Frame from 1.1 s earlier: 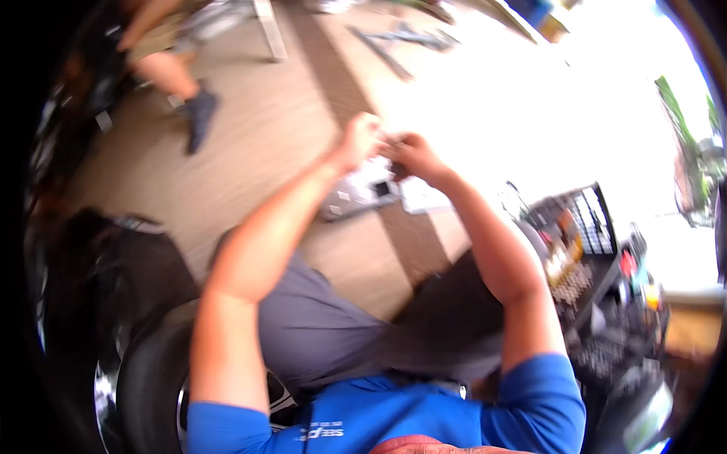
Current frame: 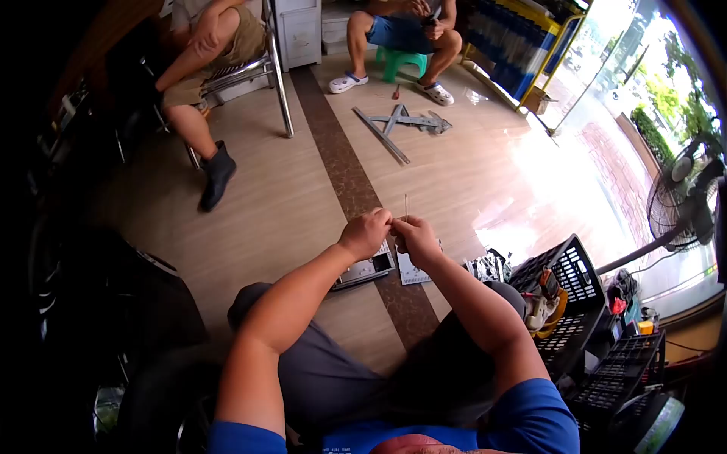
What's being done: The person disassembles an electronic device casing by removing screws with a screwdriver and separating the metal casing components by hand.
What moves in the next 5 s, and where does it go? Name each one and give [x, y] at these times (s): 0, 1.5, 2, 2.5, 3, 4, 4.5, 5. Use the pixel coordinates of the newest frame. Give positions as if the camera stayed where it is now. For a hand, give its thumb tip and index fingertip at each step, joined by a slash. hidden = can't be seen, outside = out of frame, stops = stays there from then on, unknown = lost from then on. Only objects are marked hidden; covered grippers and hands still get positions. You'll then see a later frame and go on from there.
thin screwdriver with dark handle: [404, 224] [394, 226] [394, 224] [395, 223] [392, 231] [392, 228] stops
left hand: [389, 225]/[387, 221] [382, 227]/[380, 225] [380, 228]/[381, 225] [383, 227]/[380, 225] [384, 227]/[384, 225] [381, 230]/[382, 226] stops
right hand: [394, 218]/[392, 227] [385, 221]/[386, 231] stops

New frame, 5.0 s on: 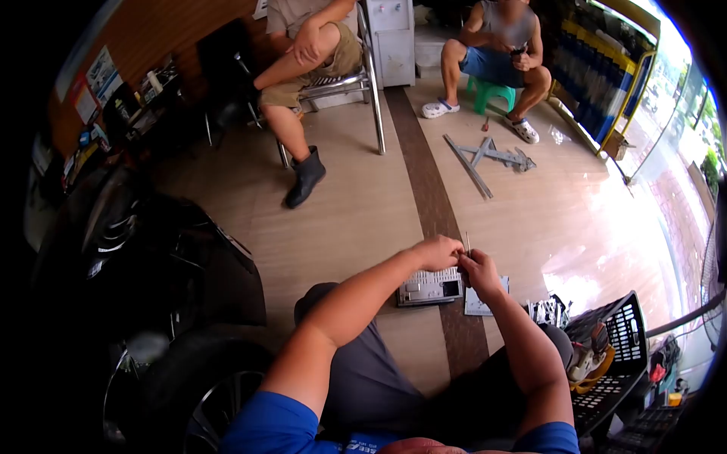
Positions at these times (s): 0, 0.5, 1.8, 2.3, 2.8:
thin screwdriver with dark handle: [468, 257] [474, 247] [496, 284] [495, 214] [457, 268]
left hand: [456, 261]/[461, 251] [322, 160]/[321, 163] [417, 236]/[418, 221] [416, 240]/[416, 224] [412, 239]/[411, 225]
right hand: [462, 253]/[460, 262] [468, 249]/[469, 256] [494, 292]/[499, 289] [489, 228]/[491, 215] [456, 272]/[455, 266]

